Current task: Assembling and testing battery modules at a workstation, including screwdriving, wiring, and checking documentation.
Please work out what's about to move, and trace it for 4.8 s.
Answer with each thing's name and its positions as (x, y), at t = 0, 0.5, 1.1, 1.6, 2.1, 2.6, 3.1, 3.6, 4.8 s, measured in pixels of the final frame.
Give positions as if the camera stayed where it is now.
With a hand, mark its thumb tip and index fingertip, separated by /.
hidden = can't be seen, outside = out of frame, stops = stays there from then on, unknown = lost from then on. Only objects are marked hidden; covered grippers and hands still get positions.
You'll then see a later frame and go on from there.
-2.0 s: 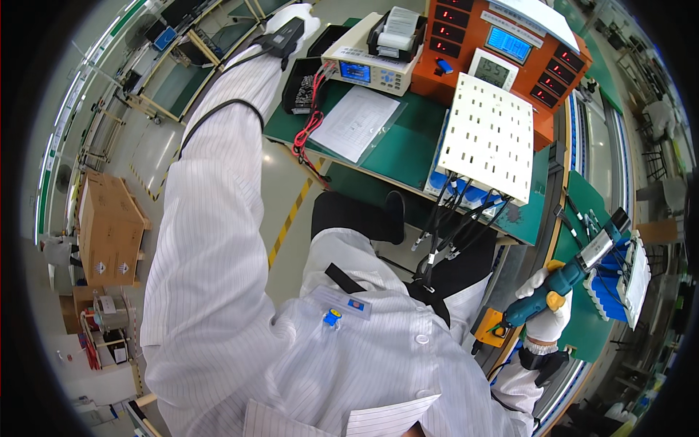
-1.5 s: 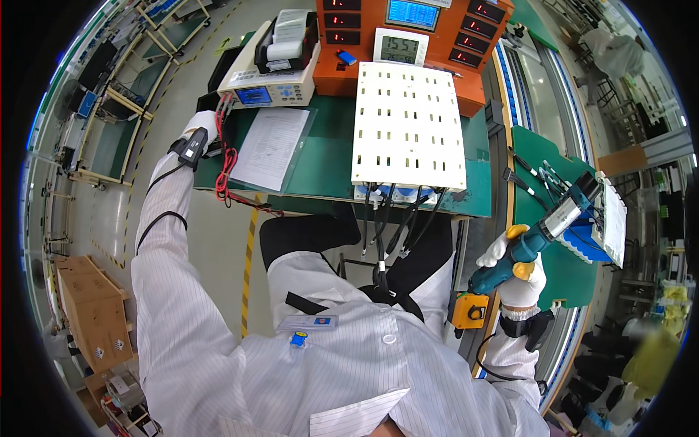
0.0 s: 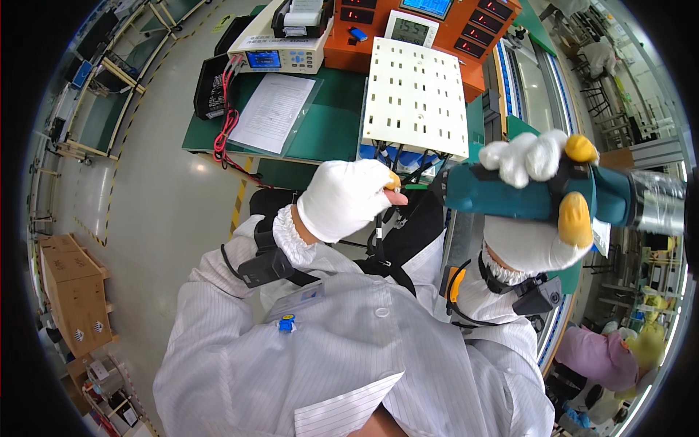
teal electric screwdriver: (562, 193) (584, 229) (575, 126) (563, 107) (562, 106) (565, 114) (561, 112) (580, 121) (502, 98)
small metal screw: (396, 190) (444, 207) (461, 156) (464, 155) stops
left hand: (401, 202)/(392, 186) (443, 210)/(439, 198) (460, 164)/(465, 144) (464, 155)/(466, 138) (421, 134)/(426, 112) (218, 97)/(218, 95) (223, 84)/(223, 86) (250, 78)/(255, 71) (380, 161)/(375, 137)
right hand: (573, 227)/(579, 137) (603, 274)/(580, 207) (535, 121)/(540, 100) (517, 110)/(520, 94) (517, 104)/(524, 94) (528, 112)/(532, 96) (529, 113)/(538, 92) (586, 139)/(582, 78) (485, 136)/(477, 60)

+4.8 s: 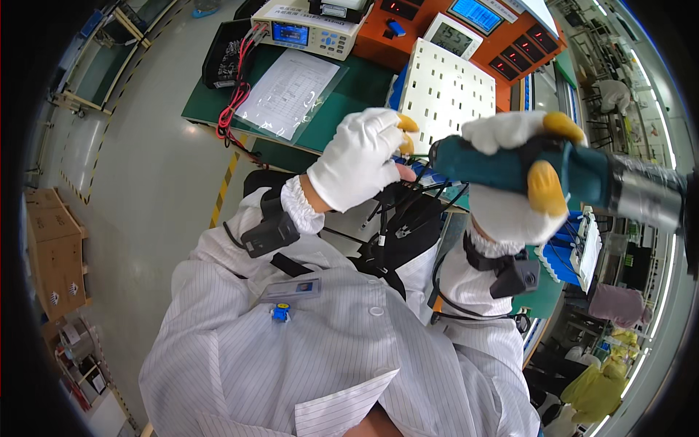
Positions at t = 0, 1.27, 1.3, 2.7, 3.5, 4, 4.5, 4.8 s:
teal electric screwdriver: (568, 175) (520, 99) (520, 100) (593, 110) (572, 69) (568, 67) (563, 60) (579, 85)
left hand: (404, 173)/(405, 149) (239, 51)/(238, 52) (239, 51)/(238, 51) (478, 135)/(478, 120) (246, 14)/(246, 8) (230, 55)/(227, 59) (227, 35)/(218, 35) (398, 80)/(392, 68)
right hand: (544, 206)/(554, 126) (465, 98)/(465, 77) (464, 99)/(465, 77) (590, 109)/(568, 83) (549, 61)/(552, 57) (553, 62)/(549, 54) (549, 55)/(550, 51) (622, 103)/(600, 52)

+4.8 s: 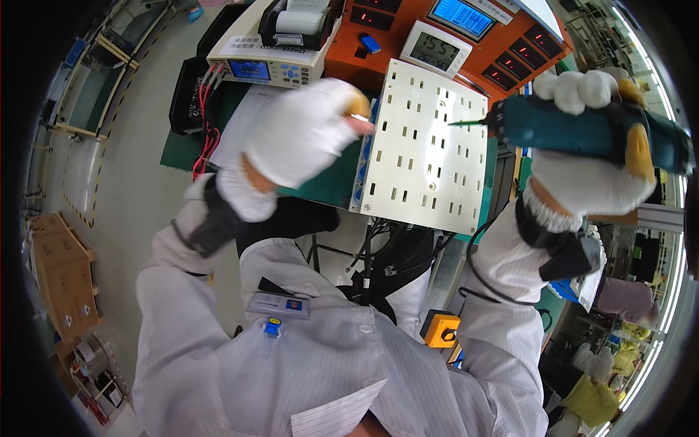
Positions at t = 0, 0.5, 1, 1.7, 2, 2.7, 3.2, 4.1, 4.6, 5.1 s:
teal electric screwdriver: (595, 133) (583, 168) (523, 26) (479, 1) (481, 5) (480, 0) outside (626, 199) (629, 214) (632, 230)
left hand: (363, 125)/(354, 111) (417, 147)/(412, 131) (392, 96)/(393, 72) (215, 27)/(214, 22) (231, 44)/(232, 43) (229, 36)/(224, 34) outside (384, 53)/(388, 55) (379, 42)/(398, 35) (477, 78)/(494, 79)
right hand: (649, 165)/(630, 86) (624, 231)/(648, 125) (487, 44)/outside (449, 3)/outside (455, 14)/(434, 3) (444, 6)/outside outside (607, 186)/(602, 146) (589, 207)/(596, 164) (614, 226)/(606, 184)

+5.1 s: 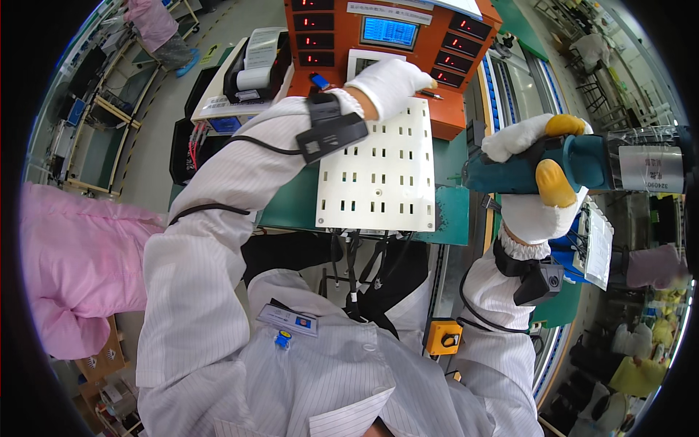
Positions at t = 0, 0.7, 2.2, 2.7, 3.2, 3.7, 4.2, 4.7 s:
teal electric screwdriver: (579, 164) (589, 165) (495, 28) (486, 23) (476, 16) (507, 9) outside outside
left hand: (412, 85)/(431, 81) (433, 112)/(436, 103) (490, 203)/(490, 193) (489, 201)/(490, 188) (489, 200)/(491, 185) (496, 194)/(501, 166) (462, 215)/(470, 184) (452, 220)/(463, 188)
right hand: (545, 166)/(531, 128) (563, 172)/(561, 126) (467, 34)/(472, 30) (457, 33)/(464, 26) (444, 27)/(456, 23) (470, 11)/(474, 2) (357, 8)/outside (337, 15)/(350, 4)

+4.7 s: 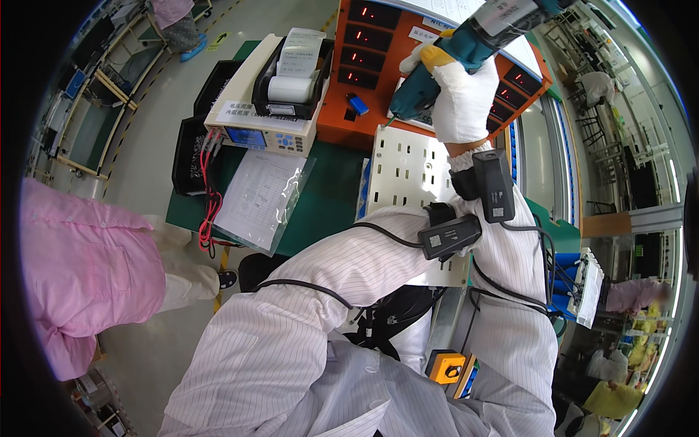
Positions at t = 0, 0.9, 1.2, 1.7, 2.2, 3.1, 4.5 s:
teal electric screwdriver: (467, 46) (437, 45) (434, 43) (439, 49) (395, 29) hidden hidden
left hand: (473, 268)/(484, 237) (467, 266)/(482, 233) (468, 257)/(488, 224) (464, 242)/(499, 225) (488, 235)/(493, 205) (489, 174)/(500, 159) outside/(294, 1)
right hand: (426, 52)/(437, 41) (408, 58)/(405, 48) (391, 59)/(406, 36) (385, 67)/(402, 44) (366, 107)/(372, 79) unknown

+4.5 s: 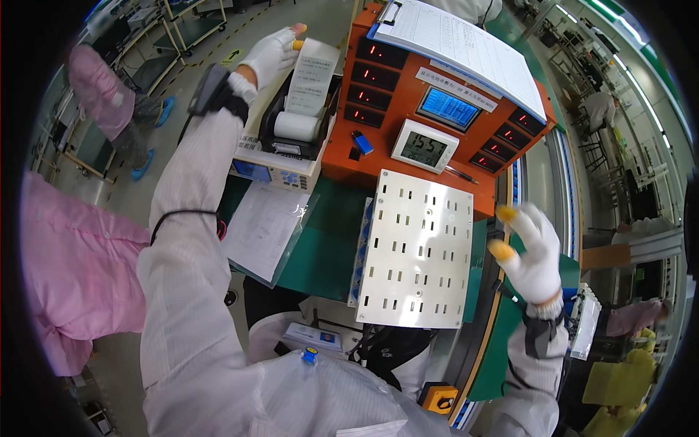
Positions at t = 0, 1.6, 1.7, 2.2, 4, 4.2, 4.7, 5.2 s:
white printed label: (317, 57) (326, 78) (338, 113) (413, 220) (399, 214) (398, 214) (398, 211) (408, 220)
left hand: (296, 26)/(305, 31) (318, 54)/(324, 54) (312, 52)/(318, 51) (297, 42)/(297, 16) (400, 249)/(390, 243) (399, 249)/(390, 242) (389, 248)/(371, 233) (363, 300)/(338, 297)
right hand: (488, 243)/(506, 217) (336, 124)/(339, 116) (332, 134)/(334, 128) (434, 235)/(443, 234) (431, 227)/(434, 215) (431, 226)/(432, 217) (430, 225)/(433, 215) (402, 213)/(413, 178)

